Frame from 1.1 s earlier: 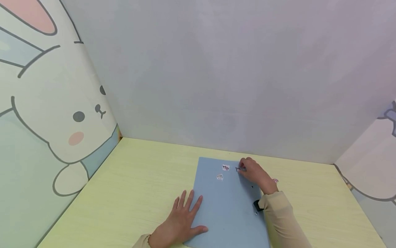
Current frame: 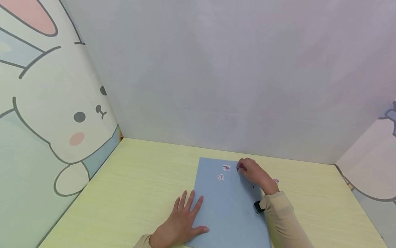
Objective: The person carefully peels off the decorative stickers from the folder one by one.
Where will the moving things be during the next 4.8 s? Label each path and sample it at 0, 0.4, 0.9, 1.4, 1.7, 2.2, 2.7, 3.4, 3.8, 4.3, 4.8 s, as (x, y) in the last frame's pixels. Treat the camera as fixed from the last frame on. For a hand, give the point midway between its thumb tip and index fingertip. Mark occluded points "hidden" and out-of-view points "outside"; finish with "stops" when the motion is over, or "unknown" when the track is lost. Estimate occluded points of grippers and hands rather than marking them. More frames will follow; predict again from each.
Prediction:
dark purple cartoon sticker: (238, 169) (238, 169) (238, 169) (239, 168) (241, 168) (247, 169) (252, 169) (263, 171) (267, 173) (272, 174) (273, 175)
right hand: (240, 171) (241, 171) (241, 170) (242, 171) (245, 171) (251, 171) (255, 171) (267, 173) (271, 175) (275, 176) (278, 177)

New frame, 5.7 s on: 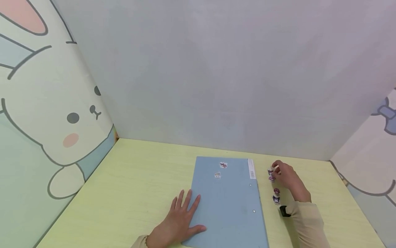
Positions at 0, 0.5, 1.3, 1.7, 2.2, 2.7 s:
left hand: (202, 216) (202, 217) (202, 219) (201, 221) (204, 218) (213, 204)
right hand: (276, 173) (276, 174) (272, 180) (266, 184) (256, 192) (251, 197)

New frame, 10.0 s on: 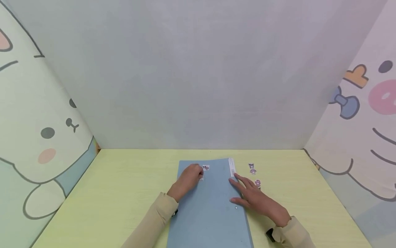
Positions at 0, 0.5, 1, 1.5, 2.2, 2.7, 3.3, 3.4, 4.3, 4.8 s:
pale white cartoon sticker: (202, 178) (201, 178) (202, 178) (202, 178) (202, 177) (199, 178) (194, 178) (192, 177) (185, 178) (176, 178)
left hand: (202, 179) (201, 178) (202, 178) (202, 179) (202, 179) (198, 180) (193, 177) (191, 177) (182, 179) (175, 178)

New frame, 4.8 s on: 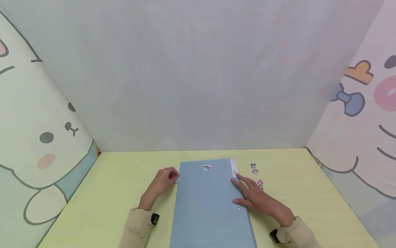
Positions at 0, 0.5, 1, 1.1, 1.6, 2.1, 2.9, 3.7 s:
pale white cartoon sticker: (178, 180) (174, 179) (168, 177) (167, 177) (166, 177) (165, 174) hidden (166, 177)
left hand: (176, 180) (173, 181) (165, 179) (164, 179) (164, 178) (167, 176) (184, 175) (195, 173)

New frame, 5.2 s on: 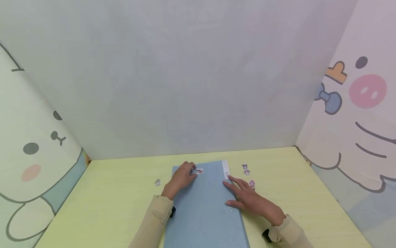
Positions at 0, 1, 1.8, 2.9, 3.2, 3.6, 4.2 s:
white and pink cartoon sticker: (199, 172) (199, 171) (200, 171) (199, 170) (198, 173) (194, 176) (188, 180)

